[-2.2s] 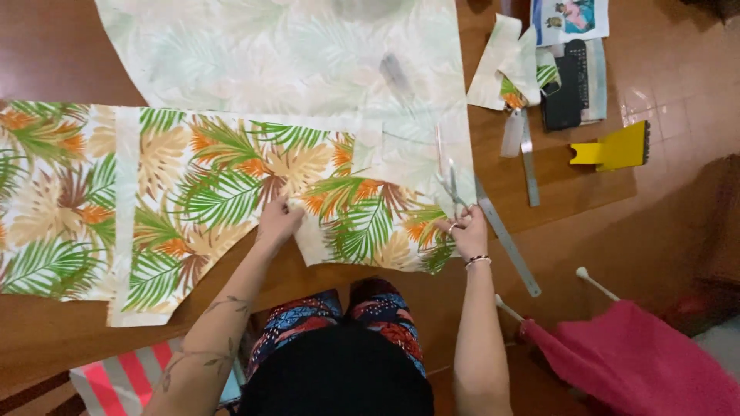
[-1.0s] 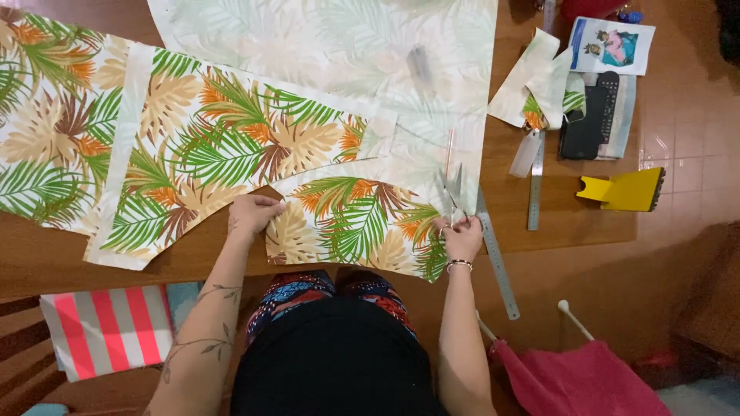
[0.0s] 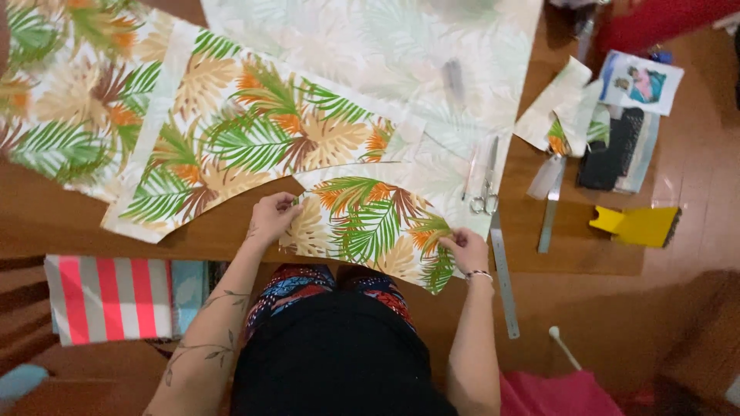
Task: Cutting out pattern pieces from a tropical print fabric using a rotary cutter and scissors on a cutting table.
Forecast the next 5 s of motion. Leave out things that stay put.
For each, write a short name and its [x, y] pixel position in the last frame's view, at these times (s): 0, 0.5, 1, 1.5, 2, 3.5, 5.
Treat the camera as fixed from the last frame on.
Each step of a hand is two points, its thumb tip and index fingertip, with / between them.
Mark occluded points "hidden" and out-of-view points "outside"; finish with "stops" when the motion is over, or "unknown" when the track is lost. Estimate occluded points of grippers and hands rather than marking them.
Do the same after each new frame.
small curved tropical fabric piece: [370, 224] [253, 148] [236, 141] [241, 138] [239, 143] [232, 145] [232, 144]
left hand: [300, 208]/[296, 200] [160, 180]/[156, 178] [159, 182]/[144, 179] [158, 190]/[145, 186] [164, 187]/[153, 187] [155, 196]/[140, 198] [159, 195]/[145, 201]
right hand: [436, 240]/[449, 235] [327, 116]/[337, 110] [325, 140]/[339, 113] [337, 156]/[346, 153] [335, 159]/[349, 154] [335, 149]/[351, 145] [334, 149]/[350, 144]

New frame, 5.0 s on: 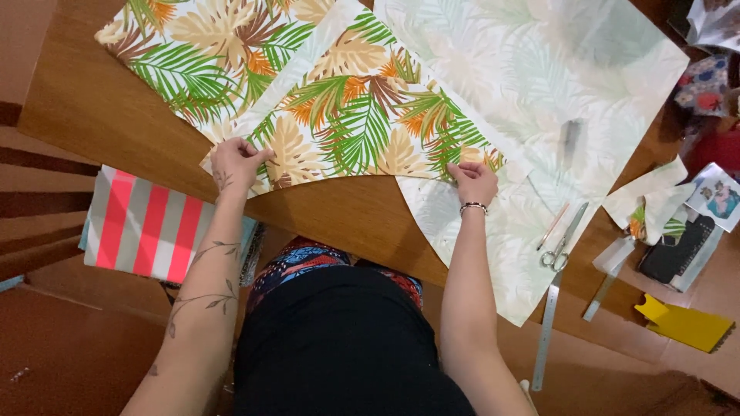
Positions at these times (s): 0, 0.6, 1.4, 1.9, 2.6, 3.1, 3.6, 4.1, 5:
small curved tropical fabric piece: [358, 128] [357, 126] [367, 124] [361, 122] [377, 124] [397, 120] [394, 122] stops
left hand: [272, 153]/[256, 155] [270, 151]/[265, 154] [371, 144]/[365, 115] [355, 147]/[339, 103] [443, 131]/[459, 107] [452, 141]/[471, 108] [450, 143]/[468, 111] [449, 142]/[467, 111] [445, 125]/[458, 110]
right hand: [447, 165]/[462, 165] [445, 161]/[458, 152] [391, 127]/[418, 100] [394, 126]/[427, 97] [424, 143]/[445, 112] [483, 212]/[495, 218] [506, 182]/[513, 177] [468, 117]/[469, 121] [465, 110]/[463, 114]

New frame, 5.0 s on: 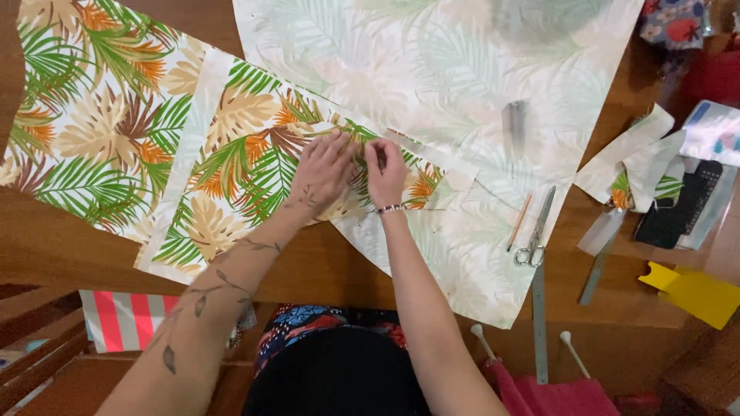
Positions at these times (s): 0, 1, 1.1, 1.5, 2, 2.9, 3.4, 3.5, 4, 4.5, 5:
small curved tropical fabric piece: [289, 181] [292, 187] [292, 188] [290, 188] [289, 189] [287, 183] [289, 182] [290, 178] [299, 176] [307, 191] [318, 192]
left hand: [354, 162]/[362, 143] [346, 134]/[342, 125] [347, 134]/[344, 125] [344, 135]/[350, 124] [342, 133]/[350, 135] [358, 186]/[367, 161] [373, 211]/[398, 201] [373, 215]/[397, 207] [374, 209]/[394, 210] [390, 173]/[395, 156] [385, 179]/[393, 158]
right hand: [367, 144]/[369, 145] [359, 141]/[363, 139] [359, 141]/[363, 139] [354, 142]/[359, 141] [353, 145]/[357, 144] [423, 166]/[429, 166] [431, 228]/[447, 230] [434, 228]/[442, 231] [408, 204]/[410, 202] [387, 191]/[392, 193] [388, 194]/[390, 195]

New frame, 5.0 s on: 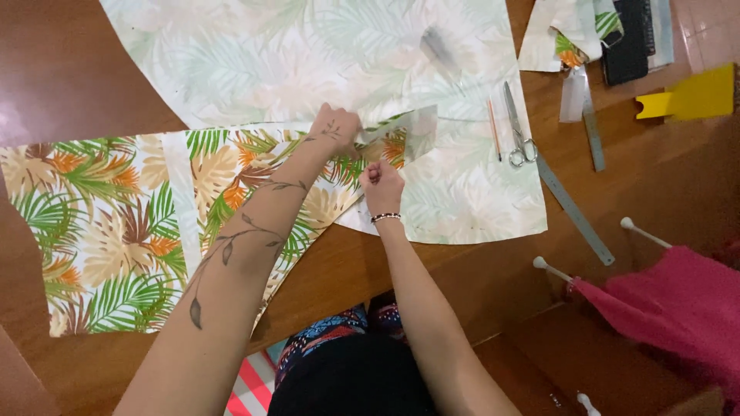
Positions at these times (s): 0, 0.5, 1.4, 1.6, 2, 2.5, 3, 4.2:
left hand: [355, 160]/[352, 139] [366, 165]/[357, 154] [354, 158]/[357, 150] [356, 161]/[358, 151] [357, 164]/[358, 156] [357, 142]/[363, 117] [373, 200]/[365, 170] [259, 244]/[227, 230]
right hand: [366, 172]/[369, 171] [364, 168]/[372, 169] [364, 169]/[378, 173] [366, 172]/[383, 178] [360, 171]/[383, 177] [413, 183]/[419, 179] [402, 188]/[409, 191] [297, 183]/[302, 180]

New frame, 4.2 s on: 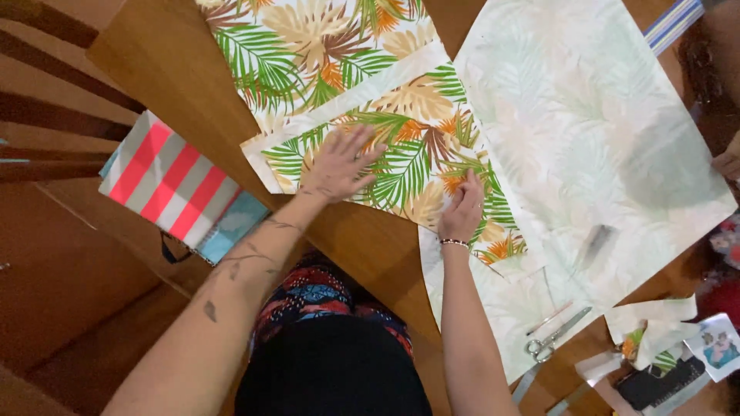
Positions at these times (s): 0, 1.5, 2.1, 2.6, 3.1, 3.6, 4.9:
left hand: [386, 176]/[394, 146] [303, 188]/[295, 192] [270, 183]/[263, 181] [286, 166]/[278, 158] [304, 193]/[293, 184] [313, 191]/[300, 183] [310, 200]/[289, 179]
right hand: [458, 189]/[458, 190] [315, 164]/[312, 165] [315, 194]/[314, 192] [310, 193]/[309, 193] [330, 182]/[327, 182] [310, 183]/[317, 178] [320, 126]/[333, 124]

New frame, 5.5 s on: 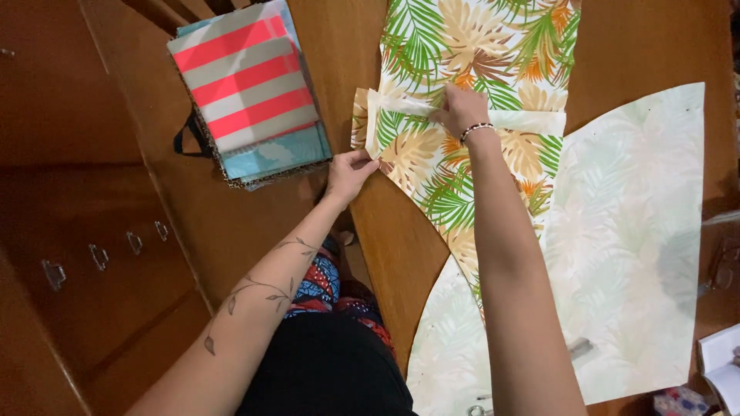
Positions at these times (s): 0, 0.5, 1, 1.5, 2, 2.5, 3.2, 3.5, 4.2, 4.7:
small curved tropical fabric piece: [445, 194] [446, 194] [446, 193] [464, 199] stops
left hand: [382, 161]/[375, 150] [385, 159]/[376, 155] [384, 158]/[372, 157] [379, 151]/[372, 156] [371, 152]/[347, 144] [390, 168]/[376, 165] stops
right hand: [430, 120]/[445, 107] [429, 121]/[448, 108] [434, 122]/[451, 111] [389, 179]/[410, 163] [385, 176]/[409, 168] [387, 175]/[409, 170] [416, 162]/[406, 162] [425, 157]/[427, 146] [402, 157]/[398, 156] [398, 162]/[397, 158]

